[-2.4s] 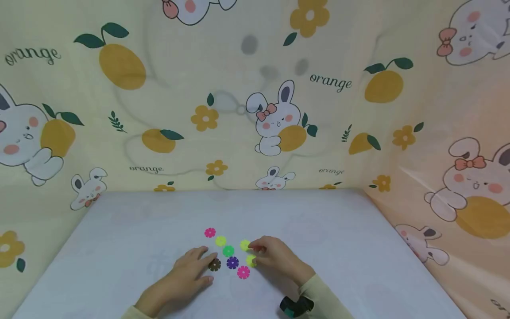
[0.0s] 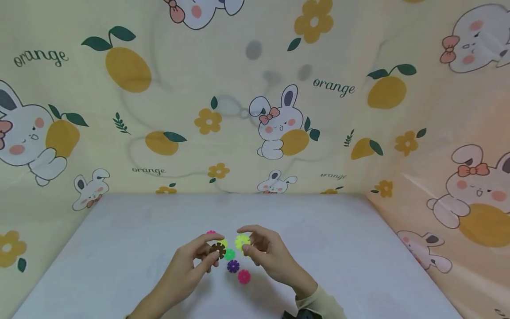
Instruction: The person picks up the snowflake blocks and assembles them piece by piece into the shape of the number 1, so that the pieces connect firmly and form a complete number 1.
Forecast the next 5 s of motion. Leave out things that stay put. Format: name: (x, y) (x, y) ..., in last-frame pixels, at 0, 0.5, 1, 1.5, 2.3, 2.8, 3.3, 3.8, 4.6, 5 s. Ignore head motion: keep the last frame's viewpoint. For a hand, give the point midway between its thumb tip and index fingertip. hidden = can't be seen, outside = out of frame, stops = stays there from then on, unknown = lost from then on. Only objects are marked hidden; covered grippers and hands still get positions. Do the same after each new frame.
brown snowflake block: (218, 251) (222, 249) (219, 246) (217, 246) (221, 252) (219, 252) (217, 250) (218, 250) (210, 255) (204, 255)
yellow snowflake block: (243, 243) (240, 243) (234, 246) (233, 245) (231, 248) (229, 247) (230, 246) (229, 249) (221, 250) (215, 251)
right hand: (244, 239) (242, 241) (237, 243) (237, 242) (237, 247) (233, 248) (238, 245) (235, 247) (239, 239) (258, 234)

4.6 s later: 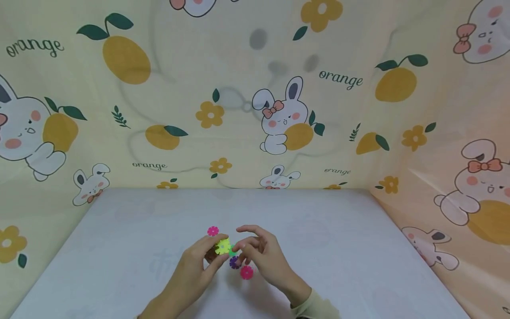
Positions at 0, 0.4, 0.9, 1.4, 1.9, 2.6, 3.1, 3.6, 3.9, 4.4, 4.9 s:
red snowflake block: hidden (260, 245) (261, 247) (263, 247) (254, 237) (240, 247) (238, 249) (236, 251) (236, 252) (234, 250) (236, 247)
right hand: (242, 236) (261, 231) (263, 249) (266, 249) (258, 239) (241, 247) (240, 250) (239, 257) stops

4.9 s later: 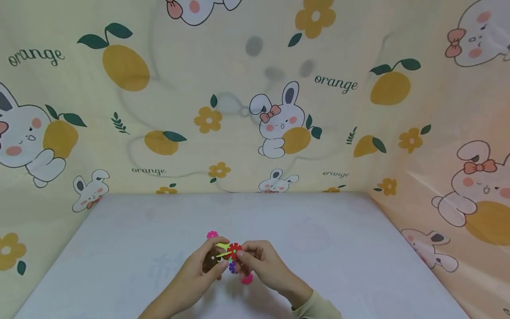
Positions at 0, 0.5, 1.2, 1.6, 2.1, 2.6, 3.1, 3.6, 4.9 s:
brown snowflake block: (210, 260) (210, 265) (206, 268) (197, 259) (196, 259) (198, 261) stops
yellow snowflake block: (222, 254) (219, 259) (215, 262) (206, 255) (206, 256) (207, 258) stops
red snowflake block: (234, 251) (229, 257) (225, 261) (218, 253) (218, 253) (219, 255) stops
purple snowflake block: (233, 267) (233, 267) (233, 267) (233, 267) (233, 267) (235, 267) (235, 270) (236, 271) (235, 253)
left hand: (236, 250) (238, 255) (236, 261) (229, 253) stops
right hand: (240, 259) (234, 263) (234, 265) (242, 253) (238, 264) (238, 267) (239, 271) (240, 271) (239, 249)

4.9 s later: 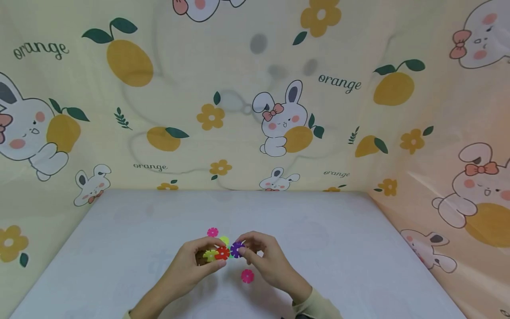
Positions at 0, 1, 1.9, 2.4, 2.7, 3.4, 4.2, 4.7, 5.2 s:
red snowflake block: (222, 253) (222, 253) (221, 252) (221, 251) (221, 250) (218, 255) (217, 258) (211, 254) (211, 252)
purple snowflake block: (237, 250) (234, 249) (231, 252) (231, 251) (233, 251) (229, 256) (227, 258) (223, 253) (222, 253)
right hand: (240, 246) (237, 247) (235, 247) (236, 247) (238, 246) (233, 253) (233, 260) (250, 242) (251, 247)

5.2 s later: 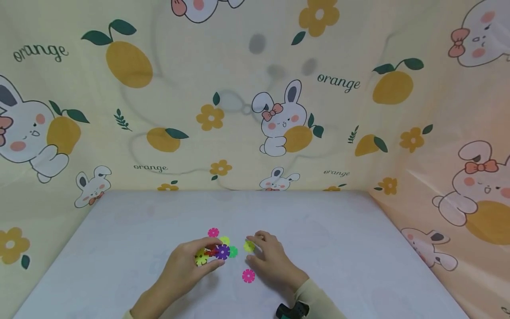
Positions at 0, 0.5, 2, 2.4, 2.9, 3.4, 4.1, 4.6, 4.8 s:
yellow snowflake block: (249, 246) (251, 253) (239, 248) (237, 248) (236, 249) (235, 251) (234, 251) (231, 252) (231, 253)
right hand: (251, 247) (255, 252) (243, 251) (239, 252) (238, 252) (238, 256) (237, 258) (235, 260) (233, 261)

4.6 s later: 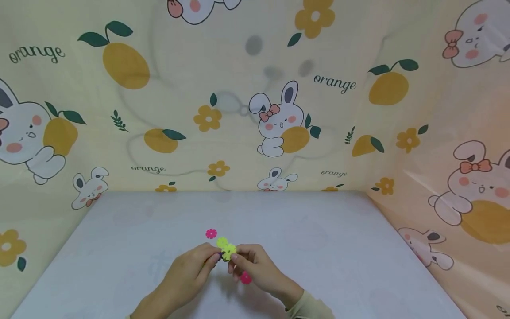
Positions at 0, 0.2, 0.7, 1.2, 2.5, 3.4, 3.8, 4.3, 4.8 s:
purple snowflake block: (220, 255) (217, 258) (212, 259) (208, 257) (206, 255) (207, 256) (210, 258) (212, 260) (213, 262)
yellow snowflake block: (229, 253) (228, 253) (223, 256) (220, 253) (217, 251) (218, 252) (221, 254) (223, 257) (225, 257)
pink snowflake block: (246, 277) (246, 277) (246, 277) (246, 277) (246, 277) (243, 267) (242, 256) (239, 251) (236, 250)
right hand: (232, 260) (231, 262) (232, 261) (248, 268) (249, 276) (247, 268) (245, 259) (242, 252) (239, 253)

